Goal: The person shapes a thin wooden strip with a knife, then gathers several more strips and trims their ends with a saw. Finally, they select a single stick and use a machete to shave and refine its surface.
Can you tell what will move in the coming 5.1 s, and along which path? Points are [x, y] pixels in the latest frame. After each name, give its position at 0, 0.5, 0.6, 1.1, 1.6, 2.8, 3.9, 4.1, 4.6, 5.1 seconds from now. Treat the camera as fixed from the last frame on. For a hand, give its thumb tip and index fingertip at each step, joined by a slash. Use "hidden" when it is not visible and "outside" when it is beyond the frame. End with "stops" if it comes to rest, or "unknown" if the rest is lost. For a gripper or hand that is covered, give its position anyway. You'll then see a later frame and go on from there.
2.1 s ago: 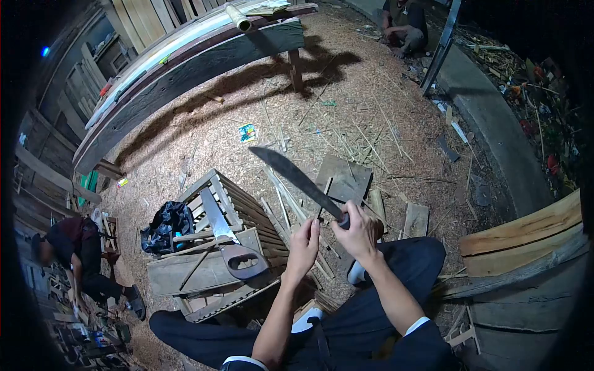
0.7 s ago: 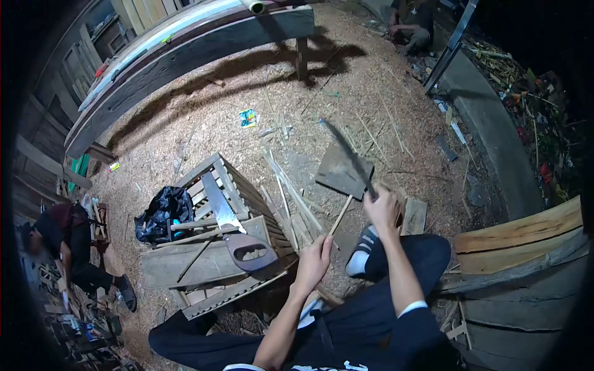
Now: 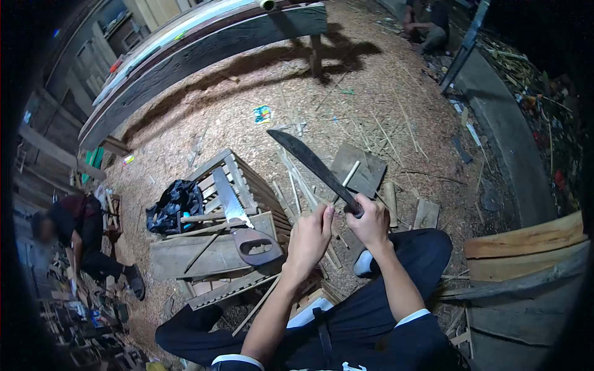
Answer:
long dark machete: [320, 172] [335, 158] [311, 177] [281, 213] [314, 185] [298, 194] [318, 179] [309, 186] [293, 205] [303, 197]
thin bamboo strip: [320, 220] [272, 252] [273, 247] [290, 245] [289, 255] [294, 248] [303, 244] stops
left hand: [332, 205]/[325, 216] [273, 251]/[274, 256] [273, 240]/[273, 249] [291, 238]/[290, 248] [292, 251]/[291, 258] [296, 236]/[296, 250] [308, 237]/[307, 234] [310, 237]/[310, 237] [305, 238]/[305, 241] [303, 237]/[304, 243]
right hand: [347, 207]/[355, 204] [346, 193]/[348, 196] [331, 212]/[336, 210] [315, 238]/[319, 229] [333, 212]/[337, 207] [319, 221]/[330, 212] [332, 211]/[344, 206] [326, 217]/[335, 211] [321, 225]/[329, 222] [327, 223]/[333, 224]

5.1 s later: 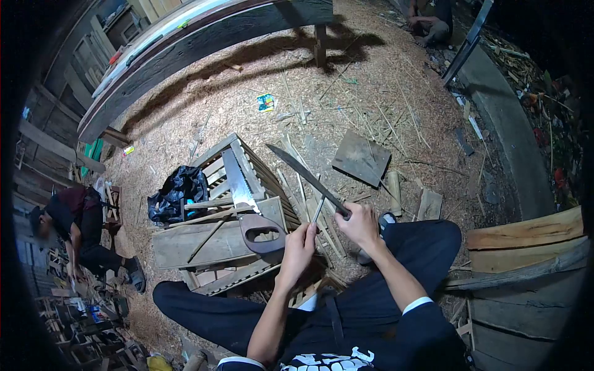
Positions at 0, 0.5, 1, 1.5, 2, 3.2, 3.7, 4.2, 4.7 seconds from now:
long dark machete: [313, 181] [303, 192] [332, 165] [302, 195] [339, 153] [293, 194] [296, 210] [291, 206] [305, 190]
thin bamboo strip: [309, 230] [316, 224] [312, 230] [311, 215] [313, 233] [305, 230] [306, 232] stops
right hand: [337, 208]/[343, 208] [332, 219]/[338, 212] [352, 193]/[358, 191] [336, 222]/[342, 214] [356, 184]/[361, 185] [329, 218]/[332, 209] [331, 219]/[337, 213] [332, 224]/[337, 219] [335, 214]/[339, 207]

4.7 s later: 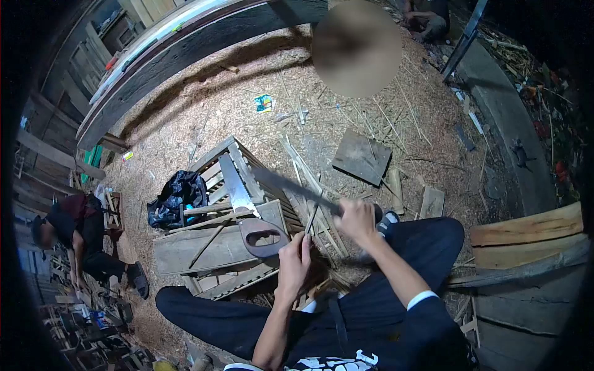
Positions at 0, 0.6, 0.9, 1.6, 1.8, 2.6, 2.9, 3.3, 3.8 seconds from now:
long dark machete: [304, 192] [324, 171] [312, 178] [308, 178] [293, 205] [310, 179] stops
left hand: [308, 235]/[307, 235] [308, 233]/[306, 232] [309, 229]/[305, 228] [315, 227]/[313, 227] [314, 225]/[310, 226] [313, 221]/[311, 224] [316, 226]/[313, 229] stops
right hand: [336, 215]/[340, 209] [343, 201]/[350, 201] [339, 211]/[346, 210] [338, 210]/[343, 203] [336, 224]/[341, 217] [339, 213]/[347, 208] [339, 210]/[345, 206] [341, 212]/[348, 208] [337, 210]/[344, 206]

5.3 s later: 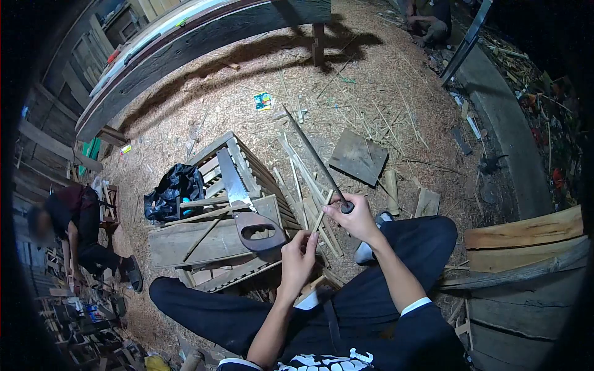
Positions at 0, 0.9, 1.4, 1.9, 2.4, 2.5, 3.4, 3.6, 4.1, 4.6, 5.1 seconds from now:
long dark machete: [317, 160] [303, 164] [286, 190] [279, 206] [273, 197] [262, 197] [174, 235] [174, 235] [176, 238] [162, 267] [162, 249]
thin bamboo strip: [311, 238] [302, 234] [297, 232] [296, 225] [287, 228] [277, 230] [186, 263] [186, 259] [183, 264] [169, 285] [170, 283]
left hand: [315, 231]/[313, 233] [304, 237]/[302, 224] [302, 229]/[296, 220] [300, 223]/[298, 227] [291, 225]/[289, 228] [279, 227]/[279, 225] [184, 261]/[188, 261] [184, 257]/[187, 256] [182, 264]/[184, 263] [167, 284]/[169, 288] [169, 281]/[172, 281]
right hand: [324, 206]/[329, 204] [314, 207]/[325, 194] [312, 219]/[318, 209] [318, 221]/[321, 213] [311, 222]/[315, 214] [302, 226]/[307, 217] [208, 249]/[211, 238] [206, 249]/[208, 238] [209, 253]/[211, 243] [190, 277]/[191, 267] [193, 268]/[195, 259]

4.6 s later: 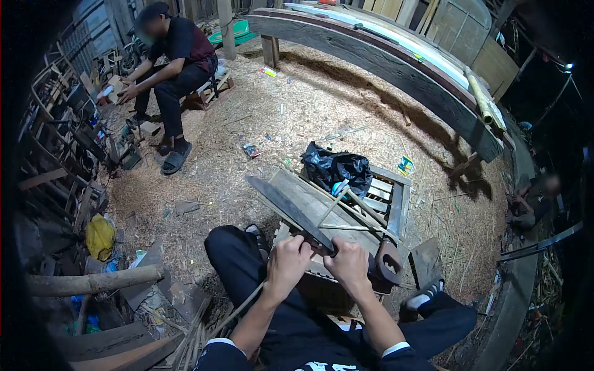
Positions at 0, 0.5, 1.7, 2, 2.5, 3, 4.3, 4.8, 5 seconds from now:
long dark machete: [299, 217] [313, 204] [293, 220] [319, 196] [296, 212] [296, 220] [304, 223] [324, 208] [308, 220]
left hand: [304, 239]/[300, 243] [313, 240]/[309, 241] [301, 232]/[295, 238] [308, 234]/[307, 232] [307, 230]/[302, 235] [304, 233]/[299, 238] [315, 236]/[308, 240] [320, 235]/[317, 233] [317, 237]/[313, 240]
right hand: [325, 251]/[334, 245] [332, 247]/[340, 242] [319, 247]/[328, 240] [333, 234]/[340, 231] [324, 243]/[332, 237] [326, 250]/[333, 243] [333, 248]/[338, 241] [342, 243]/[350, 241] [333, 250]/[340, 246]

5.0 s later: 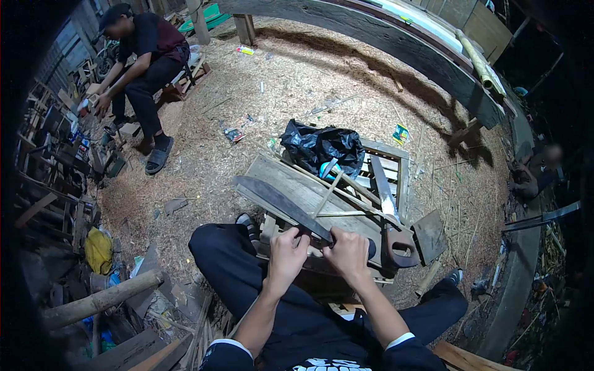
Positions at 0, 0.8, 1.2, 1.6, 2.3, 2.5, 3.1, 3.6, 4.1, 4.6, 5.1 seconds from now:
long dark machete: [293, 211] [290, 219] [302, 197] [289, 215] [313, 185] [307, 202] [318, 190] [310, 210] [335, 172] [335, 202] [412, 205]
thin bamboo strip: [298, 237] [294, 242] [297, 238] [292, 239] [296, 242] [296, 243] [300, 245] [303, 244] [306, 246] [320, 246] [380, 244]
left hand: [304, 232]/[300, 235] [303, 236]/[301, 229] [303, 231]/[302, 230] [297, 236]/[295, 233] [304, 236]/[301, 227] [303, 237]/[301, 229] [309, 238]/[304, 227] [311, 237]/[309, 227] [316, 240]/[312, 230] [330, 243]/[326, 232] [388, 243]/[386, 229]
right hand: [326, 242]/[333, 237] [326, 245]/[334, 240] [330, 235]/[337, 229] [325, 242]/[334, 235] [340, 224]/[348, 220] [340, 225]/[347, 224] [341, 232]/[350, 227] [342, 240]/[350, 237] [350, 224]/[357, 220] [361, 243]/[368, 239] [416, 250]/[422, 246]

